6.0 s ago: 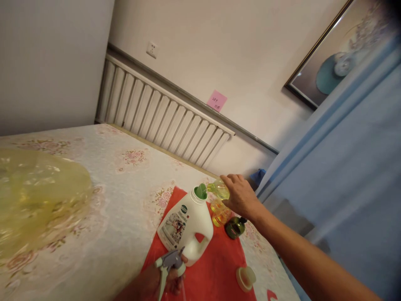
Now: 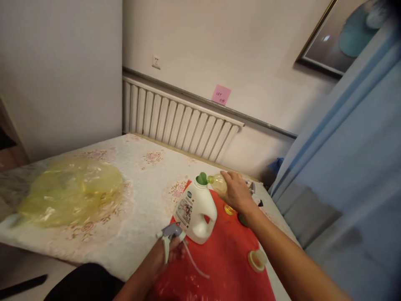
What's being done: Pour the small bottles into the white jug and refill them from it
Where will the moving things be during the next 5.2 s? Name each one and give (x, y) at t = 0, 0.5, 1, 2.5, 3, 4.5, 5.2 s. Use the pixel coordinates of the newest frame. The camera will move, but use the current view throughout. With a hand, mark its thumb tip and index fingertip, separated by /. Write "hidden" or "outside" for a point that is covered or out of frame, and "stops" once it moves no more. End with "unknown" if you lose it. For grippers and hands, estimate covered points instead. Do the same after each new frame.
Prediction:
clear yellow bottle: (219, 184) (229, 251) (225, 264) (224, 270) (225, 286) (230, 288) (230, 284)
gray trigger spray head: (171, 233) (175, 216) (200, 230) (216, 254) (222, 254) (230, 244) (231, 245)
left hand: (183, 235)/(183, 237) (192, 221)/(190, 220) (215, 236)/(211, 231) (224, 263)/(223, 260) (230, 271)/(233, 260) (238, 269)/(234, 253) (236, 264)/(231, 247)
right hand: (223, 190)/(222, 173) (234, 263)/(230, 236) (227, 281)/(226, 247) (220, 288)/(224, 250) outside/(221, 257) outside/(224, 263) outside/(224, 251)

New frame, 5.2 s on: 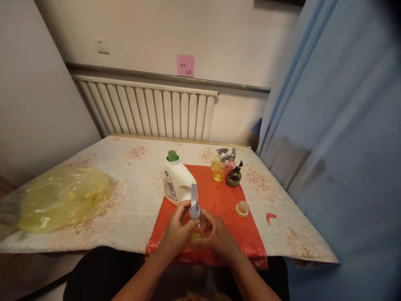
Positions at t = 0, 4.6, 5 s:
clear yellow bottle: (199, 230) (180, 163) (180, 163)
gray trigger spray head: (195, 203) (182, 152) (182, 152)
dark green bottle: (233, 178) (240, 172) (230, 182)
black pump head with tube: (239, 166) (246, 161) (238, 164)
right hand: (196, 242)/(193, 210) (236, 172)/(244, 170) (228, 184)/(233, 175)

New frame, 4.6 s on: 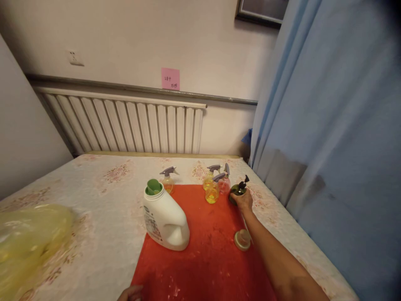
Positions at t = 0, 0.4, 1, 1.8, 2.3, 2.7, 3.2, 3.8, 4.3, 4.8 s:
dark green bottle: (237, 194) (228, 212) outside (191, 299) (191, 281) (193, 277) (194, 274) (191, 264) (182, 196) (170, 188)
black pump head with tube: (244, 182) (235, 192) (190, 275) (166, 269) (147, 258) (142, 256) (147, 245) (143, 251) stops
right hand: (232, 193)/(241, 190) (225, 215)/(230, 200) outside/(186, 281) outside/(187, 275) outside/(189, 263) (193, 298)/(199, 252) (192, 293)/(200, 255) (188, 276)/(197, 238) (183, 209)/(182, 183) (174, 198)/(166, 176)

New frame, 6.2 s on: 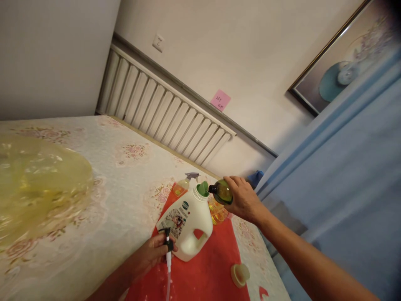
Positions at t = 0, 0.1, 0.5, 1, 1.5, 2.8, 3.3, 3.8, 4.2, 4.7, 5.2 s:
dark green bottle: (222, 192) (222, 192) (222, 191) (222, 189) (222, 188) (220, 186) (218, 185) (216, 185) (216, 185) (218, 188) (227, 243)
black pump head with tube: (168, 242) (168, 242) (168, 241) (168, 242) (168, 242) (169, 242) (168, 241) (168, 241) (168, 241) (165, 243) (176, 224)
left hand: (173, 244)/(174, 241) (173, 243)/(174, 241) (171, 245)/(174, 241) (171, 245)/(174, 241) (172, 243)/(174, 240) (170, 242)/(175, 240) (170, 242)/(175, 240) (171, 242)/(174, 240) (170, 242)/(174, 240) (167, 245)/(172, 241) (182, 229)/(181, 215)
right hand: (224, 201)/(222, 179) (225, 201)/(222, 179) (227, 201)/(222, 178) (226, 197)/(222, 175) (229, 197)/(222, 175) (228, 192)/(217, 173) (227, 188)/(214, 173) (224, 186)/(211, 174) (225, 186)/(211, 174) (226, 196)/(218, 175) (225, 263)/(229, 232)

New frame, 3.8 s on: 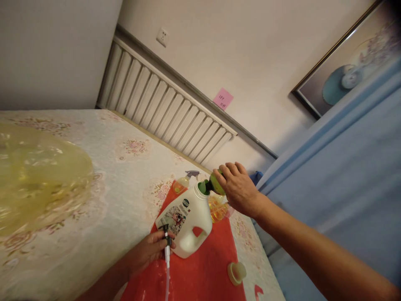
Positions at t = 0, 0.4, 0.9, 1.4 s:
dark green bottle: (218, 183) (218, 183) (218, 187) (222, 239)
black pump head with tube: (167, 237) (168, 237) (161, 238) (151, 207)
left hand: (170, 239)/(174, 237) (169, 239)/(173, 237) (167, 241)/(171, 237) (184, 226)/(182, 212)
right hand: (226, 185)/(213, 172) (226, 185)/(213, 172) (227, 195)/(220, 174) (224, 261)/(229, 231)

